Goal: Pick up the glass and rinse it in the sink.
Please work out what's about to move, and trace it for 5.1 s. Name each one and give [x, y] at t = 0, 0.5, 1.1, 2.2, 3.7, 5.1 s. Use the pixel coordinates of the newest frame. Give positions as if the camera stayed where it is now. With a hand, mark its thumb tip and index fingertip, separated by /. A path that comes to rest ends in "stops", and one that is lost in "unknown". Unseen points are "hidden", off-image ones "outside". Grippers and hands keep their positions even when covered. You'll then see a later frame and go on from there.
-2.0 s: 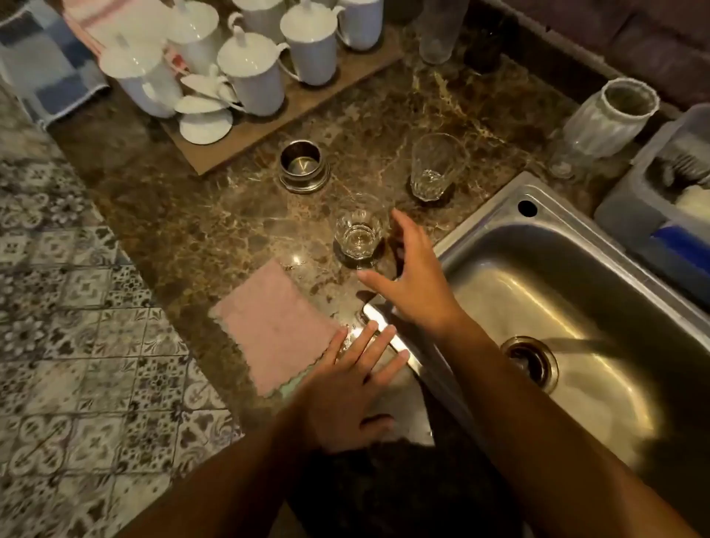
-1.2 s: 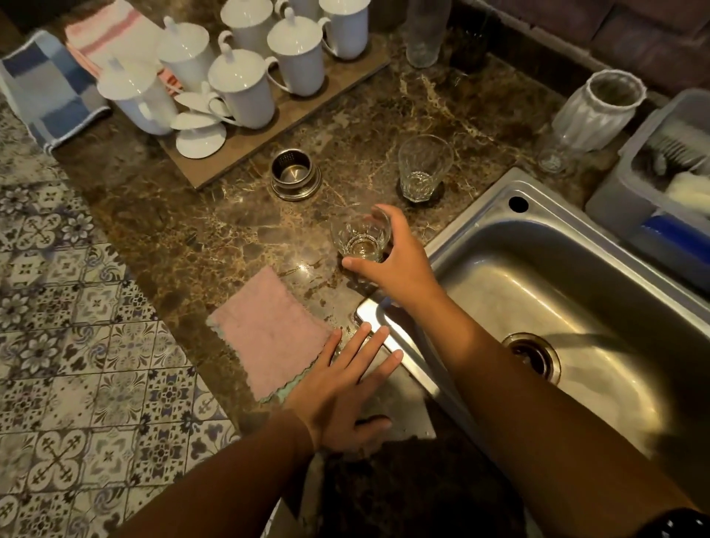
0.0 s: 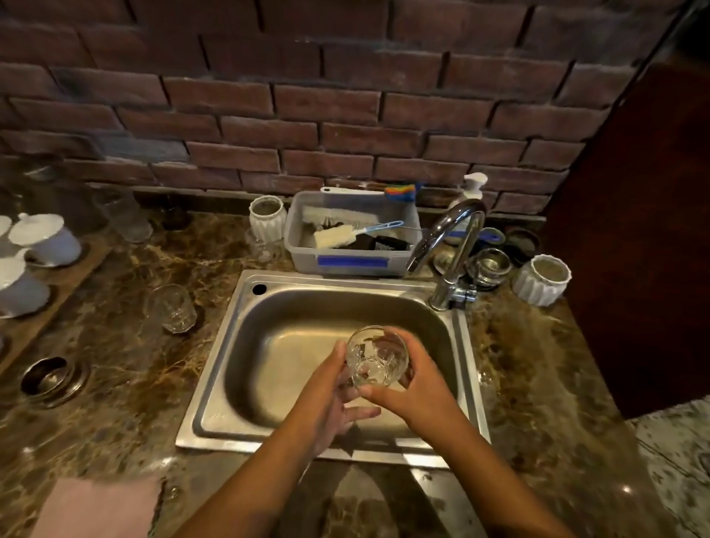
clear faceted drinking glass: [376, 357] [394, 336] [406, 324] [397, 312] [386, 311] [367, 317]
chrome faucet handle: [467, 292] [467, 292] [467, 292] [468, 290] [465, 288] [464, 275]
left hand: [344, 345]/[369, 351] [397, 361]/[388, 315] [418, 358]/[404, 307] [418, 339]/[399, 299] [407, 328]/[384, 296] [349, 287]/[387, 301]
right hand: [357, 394]/[378, 334] [381, 369]/[394, 315] [396, 352]/[404, 297] [479, 272]/[467, 276] [480, 276]/[468, 279] [366, 287]/[368, 295]

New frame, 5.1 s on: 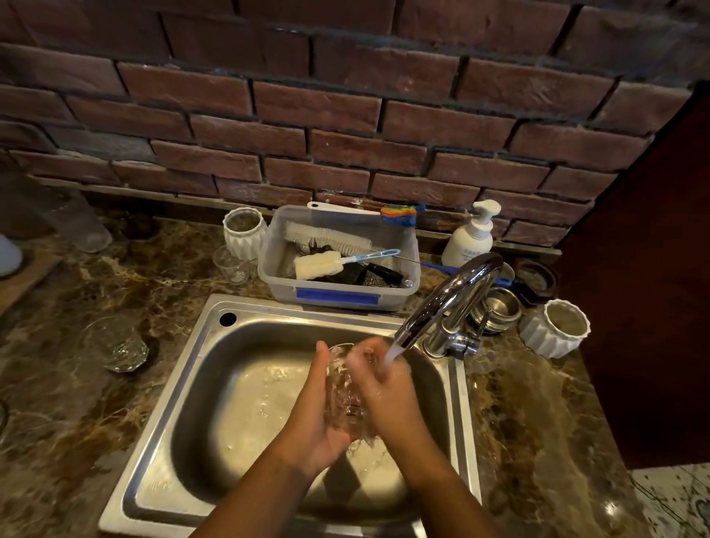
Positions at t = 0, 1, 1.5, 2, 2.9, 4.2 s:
clear faceted drinking glass: [345, 388] [362, 393] [365, 398] [367, 394] [362, 389] [362, 372]
left hand: [325, 345]/[372, 361] [363, 361]/[383, 384] [363, 363]/[385, 385] [364, 361]/[388, 381] [352, 358]/[379, 373] [346, 355]/[364, 365]
right hand: [345, 353]/[347, 360] [371, 323]/[366, 348] [366, 330]/[370, 363] [367, 330]/[376, 369] [370, 343]/[373, 370] [346, 390]/[333, 394]

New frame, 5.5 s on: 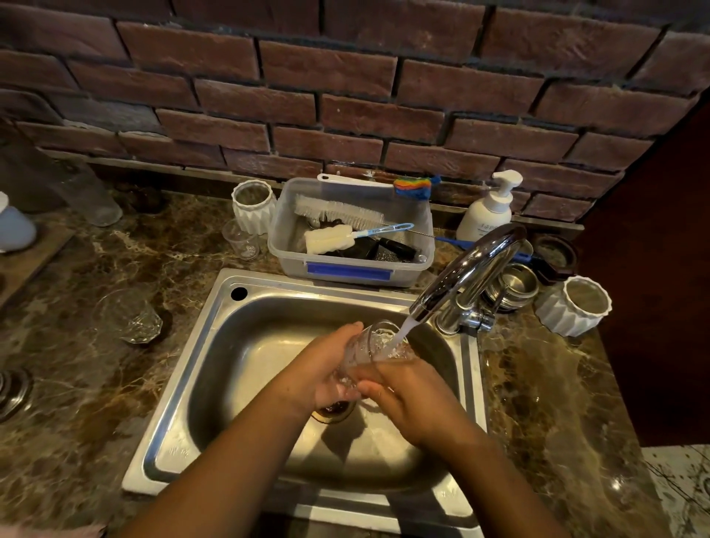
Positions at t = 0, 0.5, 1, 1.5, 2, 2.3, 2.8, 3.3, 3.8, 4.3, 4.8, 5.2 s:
clear faceted drinking glass: [374, 349] [381, 343] [382, 343] [390, 344] [385, 351] [386, 351] [390, 347] [389, 349] [380, 368] [370, 408] [375, 365] [392, 353]
left hand: [366, 328]/[380, 346] [361, 322]/[377, 330] [351, 317]/[372, 326] [364, 318]/[382, 327] [374, 330]/[384, 338] [371, 333]/[388, 346] [367, 330]/[382, 329] [364, 327]/[379, 331] [355, 343]/[385, 356] [356, 365]/[380, 391] [347, 344]/[378, 350] [365, 343]/[382, 351]
right hand: [358, 379]/[346, 377] [360, 367]/[346, 365] [361, 358]/[347, 360] [369, 357]/[355, 361] [362, 377]/[354, 370] [358, 372]/[350, 380] [366, 352]/[355, 365] [366, 358]/[354, 364] [367, 350]/[410, 321] [377, 354]/[359, 362] [364, 367]/[376, 344] [368, 383]/[397, 326]

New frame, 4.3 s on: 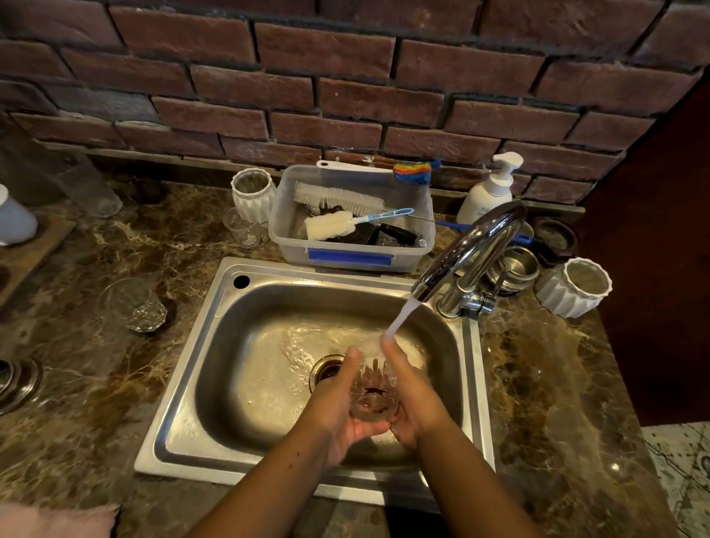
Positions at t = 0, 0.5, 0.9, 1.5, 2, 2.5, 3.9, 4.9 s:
clear faceted drinking glass: [374, 388] [379, 346] [395, 333] [388, 332] [389, 333] [390, 337] [372, 498] [599, 385]
left hand: [359, 347]/[383, 373] [350, 327]/[380, 333] [367, 326]/[384, 333] [360, 331]/[374, 336] [359, 332]/[372, 336] [360, 338]/[379, 341] [348, 408]/[384, 438] [564, 419]/[538, 375]
right hand: [379, 336]/[362, 345] [367, 348]/[379, 327] [372, 364]/[399, 308] [363, 370]/[391, 309] [367, 372]/[389, 313] [369, 374]/[391, 319] [364, 431]/[358, 434] [546, 397]/[546, 350]

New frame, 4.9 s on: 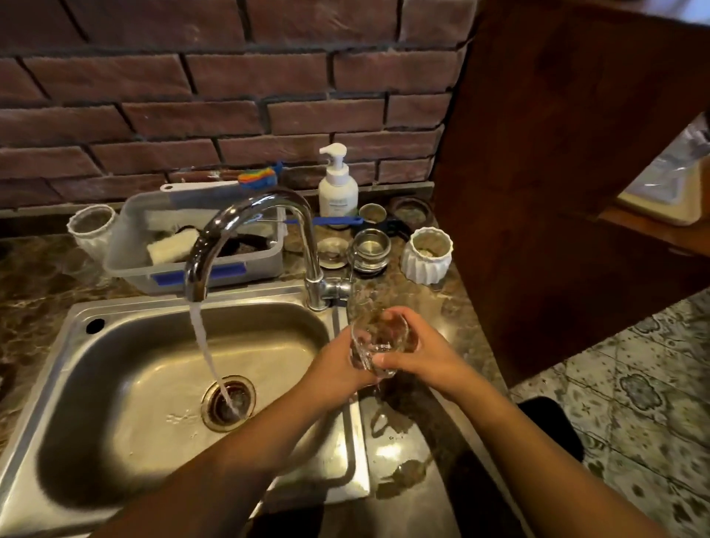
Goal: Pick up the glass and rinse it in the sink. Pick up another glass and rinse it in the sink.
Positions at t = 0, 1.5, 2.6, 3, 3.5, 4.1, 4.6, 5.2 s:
clear faceted drinking glass: [379, 339] [386, 316] [403, 308] stops
clear faceted drinking glass: outside outside outside outside outside outside [129, 436] [215, 378]
left hand: [392, 380]/[376, 344] [377, 346]/[369, 312] outside outside [1, 491]/outside outside [112, 480]/[101, 420] [234, 410]/[214, 363]
right hand: [371, 363]/[382, 320] [389, 343]/[410, 292] [25, 494]/[57, 448] outside outside outside [90, 485]/[114, 391] [186, 415]/[205, 338]

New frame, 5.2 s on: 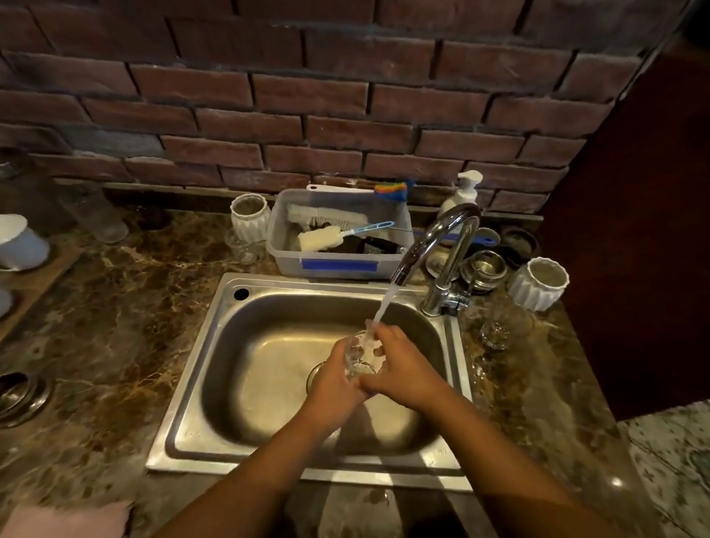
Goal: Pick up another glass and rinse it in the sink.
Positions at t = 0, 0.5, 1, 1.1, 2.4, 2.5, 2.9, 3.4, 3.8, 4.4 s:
clear faceted drinking glass: [364, 356] [361, 351] [360, 340] [361, 343] [364, 346] [360, 338] [363, 342] [369, 341] [367, 348] [372, 345]
left hand: [383, 386]/[365, 342] [381, 361]/[367, 331] [346, 320]/[379, 332] [347, 323]/[380, 335] [364, 321]/[380, 334] [346, 319]/[373, 328] [361, 314]/[375, 332] [377, 321]/[386, 338] [351, 330]/[373, 341] [360, 318]/[383, 339]
right hand: [353, 380]/[365, 319] [362, 339]/[366, 321] [350, 329]/[359, 312] [356, 318]/[363, 315] [371, 300]/[365, 316] [363, 309]/[361, 314] [368, 295]/[366, 319] [379, 300]/[371, 306] [366, 301]/[366, 320] [371, 293]/[374, 322]

